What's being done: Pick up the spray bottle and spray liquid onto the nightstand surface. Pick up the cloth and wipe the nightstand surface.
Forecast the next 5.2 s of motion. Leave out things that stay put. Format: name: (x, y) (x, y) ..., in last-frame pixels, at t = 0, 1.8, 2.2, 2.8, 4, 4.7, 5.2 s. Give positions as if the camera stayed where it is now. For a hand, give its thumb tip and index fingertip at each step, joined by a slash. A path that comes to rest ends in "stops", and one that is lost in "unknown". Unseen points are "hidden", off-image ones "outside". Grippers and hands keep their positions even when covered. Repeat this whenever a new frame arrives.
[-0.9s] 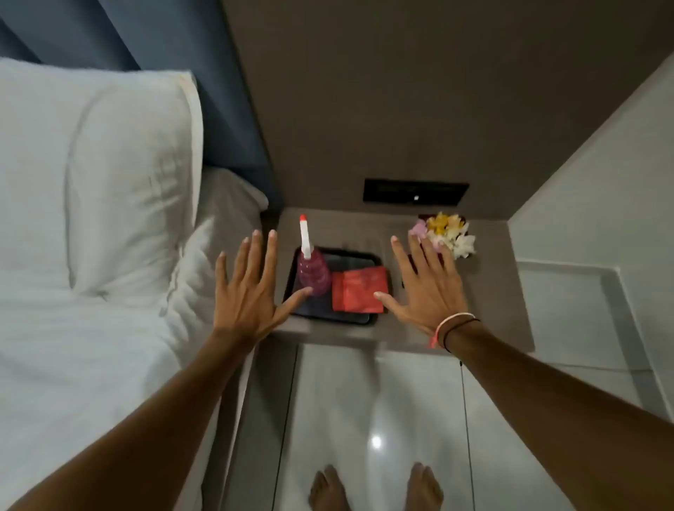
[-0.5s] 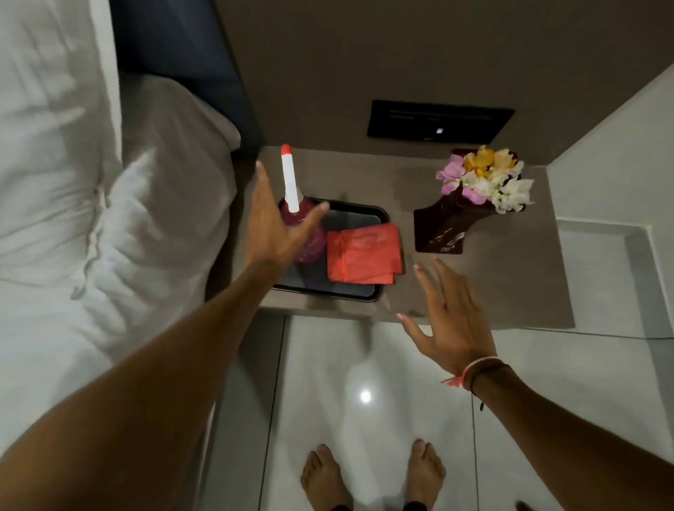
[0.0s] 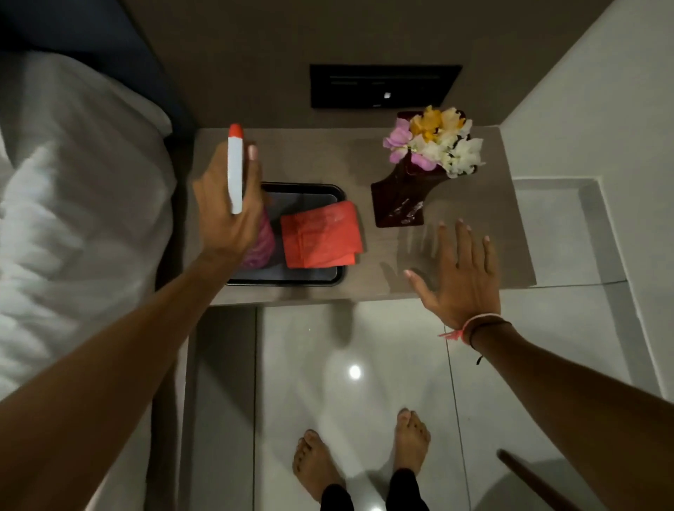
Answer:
pink spray bottle: (249, 216) (283, 308) (230, 209) (232, 219) (241, 205) stops
red folded cloth: (321, 236) (321, 236) (321, 236) (329, 232) (464, 258) (407, 222) (415, 195)
left hand: (252, 148)/(255, 167) (279, 221)/(286, 241) (210, 137)/(217, 148) (234, 171)/(199, 158) (453, 169)/(469, 115) (447, 129)/(458, 75) (445, 125)/(453, 72)
right hand: (411, 272)/(447, 229) (390, 285)/(415, 247) (333, 232)/(363, 235) (336, 231)/(338, 231) (460, 260)/(461, 246) (392, 244)/(391, 209) (393, 220)/(406, 176)

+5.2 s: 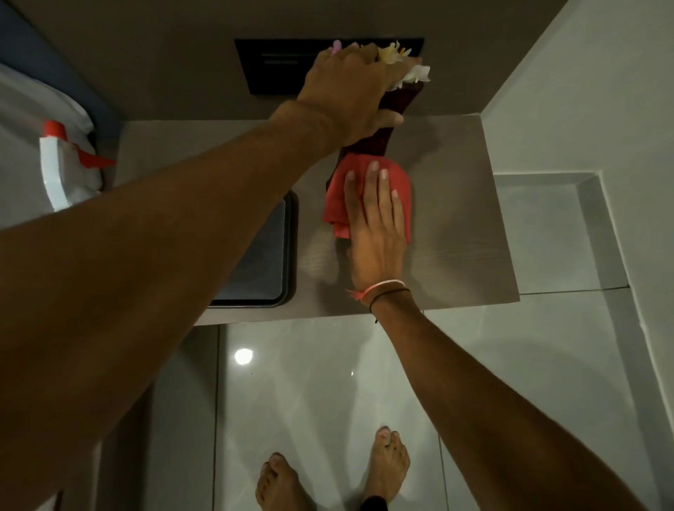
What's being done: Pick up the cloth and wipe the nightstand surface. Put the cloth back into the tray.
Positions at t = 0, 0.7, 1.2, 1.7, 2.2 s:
red folded cloth: (369, 198) (369, 213) (403, 303) (327, 303) (253, 239)
left hand: (394, 111)/(402, 42) (397, 116)/(407, 45) (402, 181)/(417, 117) (272, 286)/(285, 287) (230, 255)/(223, 231)
right hand: (344, 228)/(356, 175) (343, 248)/(351, 190) (405, 306)/(406, 283) (354, 295)/(346, 274) (277, 250)/(282, 231)

